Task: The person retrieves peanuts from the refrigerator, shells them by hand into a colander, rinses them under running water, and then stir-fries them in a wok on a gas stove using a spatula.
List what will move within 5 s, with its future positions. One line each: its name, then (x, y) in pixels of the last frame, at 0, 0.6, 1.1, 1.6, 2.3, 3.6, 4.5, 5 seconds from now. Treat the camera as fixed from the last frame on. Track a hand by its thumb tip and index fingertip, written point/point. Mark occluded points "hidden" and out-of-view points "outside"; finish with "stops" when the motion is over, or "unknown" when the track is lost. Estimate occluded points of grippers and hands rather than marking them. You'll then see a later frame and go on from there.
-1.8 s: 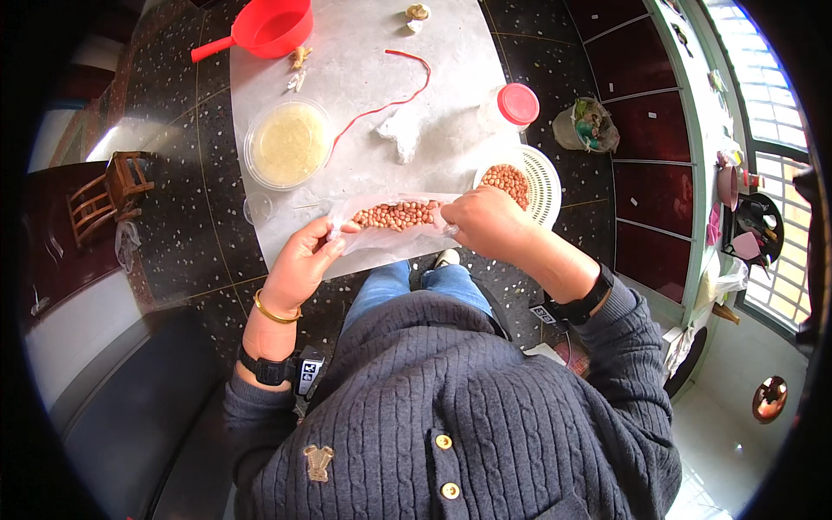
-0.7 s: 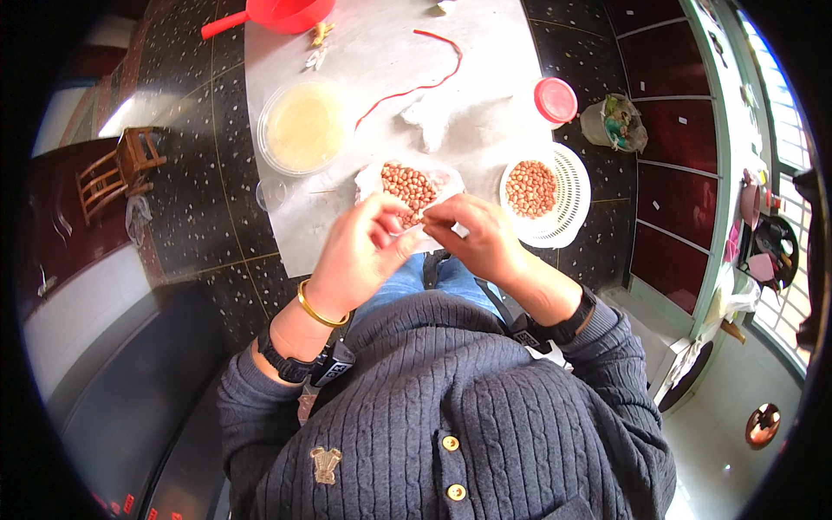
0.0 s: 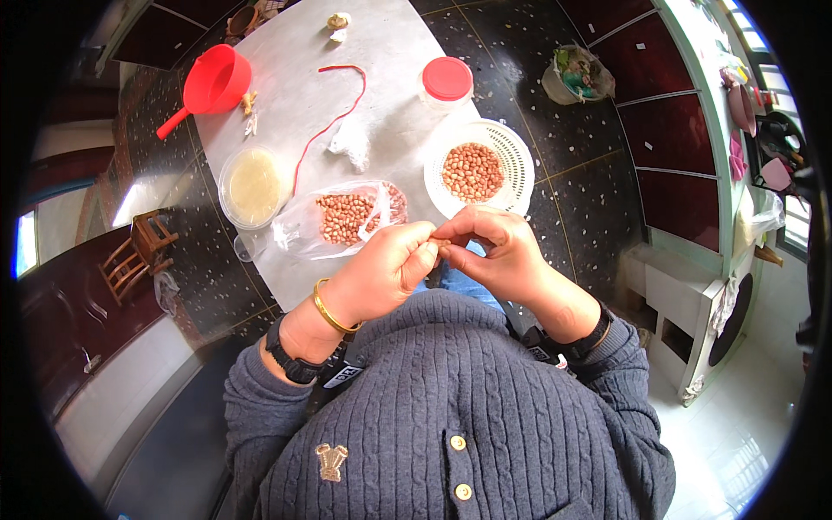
clear plastic bag of peanuts: (348, 216) (348, 216) (348, 216) (348, 216) (348, 216) (349, 233) (413, 330) (460, 396)
single peanut: (437, 242) (480, 229) (511, 220) (510, 221) (496, 200) hidden hidden hidden
left hand: (439, 248)/(435, 255) (490, 232)/(490, 238) (511, 231)/(517, 242) (508, 230)/(512, 242) (492, 235)/(491, 244) (305, 234)/(303, 230) (337, 301)/(301, 251) (449, 391)/(460, 368)
right hand: (443, 250)/(441, 237) (501, 239)/(504, 229) (522, 221)/(515, 216) (520, 221)/(514, 218) (506, 200)/(500, 199) (390, 265)/(393, 259) (262, 381)/(284, 363) (321, 402)/(367, 415)

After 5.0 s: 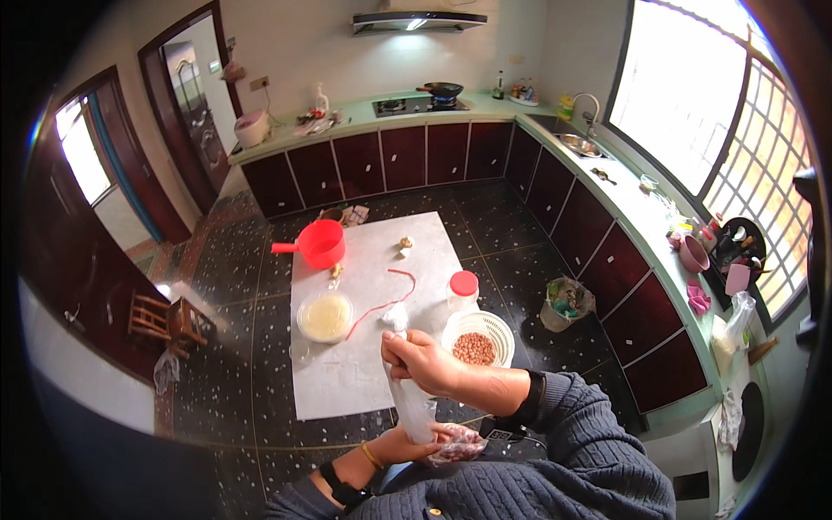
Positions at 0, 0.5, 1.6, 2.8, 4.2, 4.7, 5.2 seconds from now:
clear plastic bag of peanuts: (449, 439) (302, 468) outside hidden hidden hidden hidden
left hand: (440, 444)/(450, 432) (284, 453)/(290, 445) outside unknown
right hand: (383, 329)/(398, 358) (338, 436)/(337, 441) outside unknown

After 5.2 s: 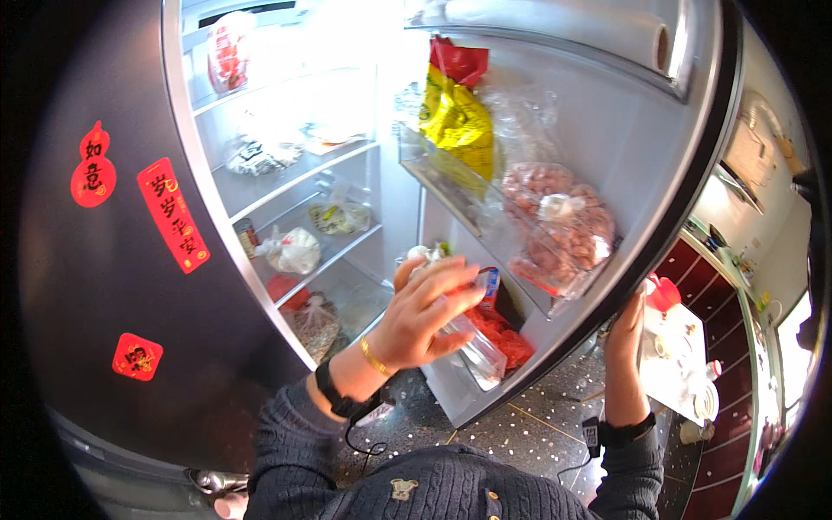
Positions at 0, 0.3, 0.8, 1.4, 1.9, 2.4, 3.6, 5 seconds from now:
white plastic colander: (706, 400) (706, 400) (706, 400) (706, 400) (706, 400) (704, 410) (760, 331) (761, 300)
portion of loose peanuts: hidden hidden hidden (705, 402) (705, 402) (702, 411) (760, 331) (760, 300)
dark gray refrigerator door: (559, 195) (537, 204) (437, 221) hidden hidden hidden hidden hidden
left hand: (474, 337)/(478, 292) (390, 417)/(393, 401) (417, 425)/(422, 422) (654, 396)/(656, 396) (682, 403)/(679, 409) (680, 412)/(678, 414) (753, 343)/(750, 347) (754, 307)/(754, 310)
right hand: (644, 295)/(642, 276) (570, 359)/(572, 331) (510, 413)/(509, 405) (657, 473)/(660, 469) (708, 468)/(707, 468) (700, 507)/(695, 508) (755, 349)/(753, 349) (761, 337)/(760, 339)

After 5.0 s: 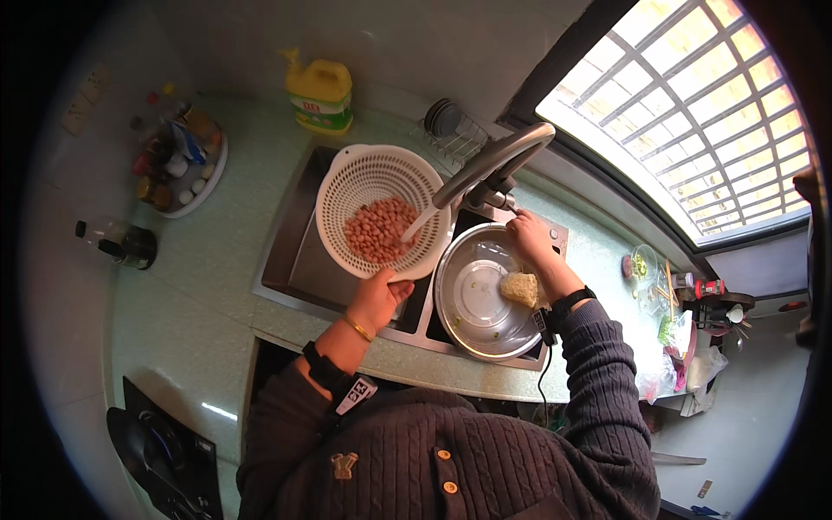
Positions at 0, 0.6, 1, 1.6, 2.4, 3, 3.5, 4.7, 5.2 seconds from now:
white plastic colander: (383, 214) (424, 245) (414, 258) (423, 277) (363, 286) (299, 294) (338, 355) (211, 466) outside
portion of loose peanuts: (382, 230) (411, 244) (398, 254) (409, 267) (340, 274) (309, 253) (353, 290) (242, 339) (131, 430)
metal faucet lever: (510, 205) (517, 219) (517, 219) (517, 219) (518, 223) stops
metal spatula: hidden hidden hidden hidden hidden hidden hidden (186, 501) outside
left hand: (393, 271)/(403, 265) (410, 291)/(420, 285) (398, 301)/(409, 296) (402, 317)/(415, 311) (350, 320)/(362, 315) (325, 313)/(333, 307) (351, 350)/(354, 339) outside/(233, 514) outside
right hand: (512, 234)/(513, 235) (519, 244)/(518, 239) (521, 246)/(520, 239) (525, 247)/(524, 239) (483, 221)/(484, 232) (468, 255)/(466, 262) (393, 321)/(386, 303) (266, 366)/(259, 346) (138, 445)/(127, 428)

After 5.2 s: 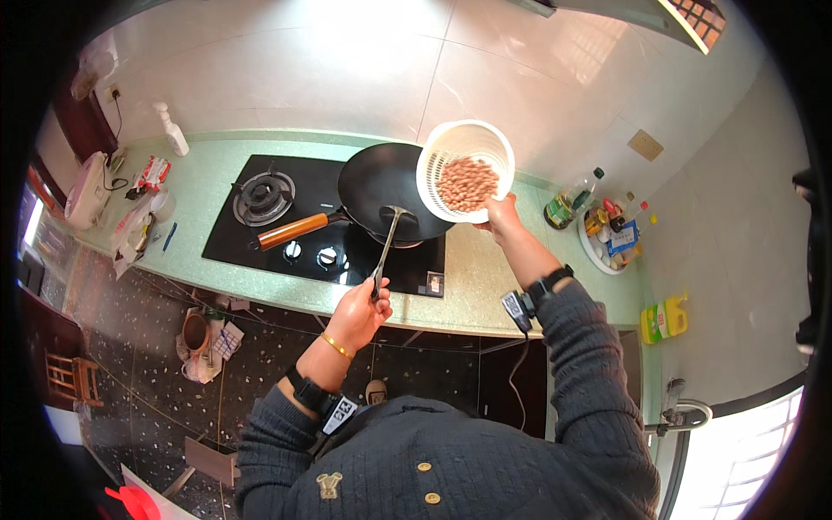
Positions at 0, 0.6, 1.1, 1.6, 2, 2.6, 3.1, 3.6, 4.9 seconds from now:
white plastic colander: (465, 170) (430, 151) (630, 249) (644, 428) outside outside hidden hidden hidden
portion of loose peanuts: (467, 185) (405, 200) (405, 200) (405, 200) (405, 200) (405, 200) (405, 200) (400, 204) (383, 196)
metal spatula: (387, 246) (388, 243) (387, 245) (387, 245) (387, 245) (387, 245) (390, 245) (458, 206) (421, 191)
left hand: (371, 279)/(387, 281) (368, 289)/(386, 293) (296, 309)/(313, 315) (362, 317)/(372, 320) (420, 334)/(425, 336) (372, 376)/(373, 384) (238, 433)/(235, 426) (203, 406)/(210, 404) (233, 443)/(239, 441)
right hand: (484, 199)/(489, 189) (478, 182)/(486, 154) (609, 297)/(606, 285) (609, 453)/(616, 455) outside (555, 393)/(550, 391) (384, 263)/(381, 272) (495, 178)/(492, 176) (460, 168)/(454, 168)

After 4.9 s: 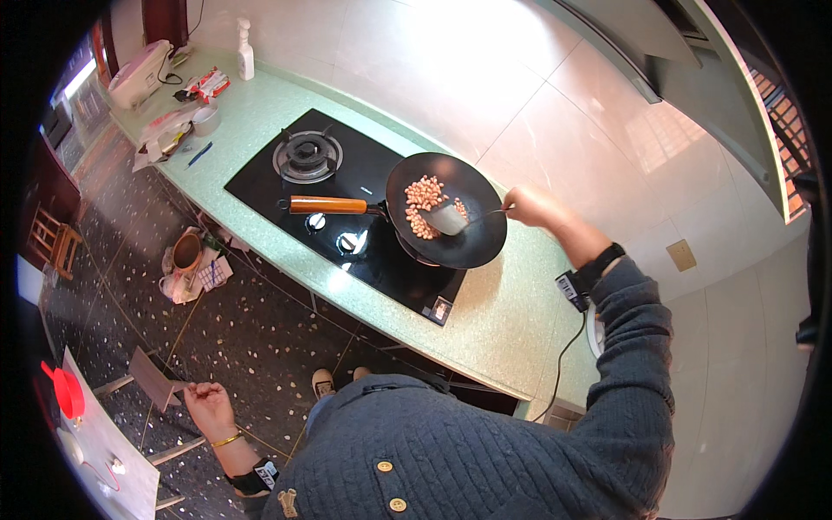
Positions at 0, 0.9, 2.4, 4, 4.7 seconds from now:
portion of loose peanuts: (425, 204) (437, 206) (441, 216) (425, 208) (445, 225)
metal spatula: (467, 218) (460, 193) (454, 243) (451, 218) (493, 241)
left hand: (184, 384)/(191, 384) (184, 376)/(189, 377) (196, 368)/(201, 370) (199, 381)/(203, 381) (199, 376)/(203, 378)
right hand: (513, 212)/(507, 209) (503, 193)/(506, 202) (506, 266)/(497, 259) (503, 211)/(496, 208) (529, 210)/(530, 208)

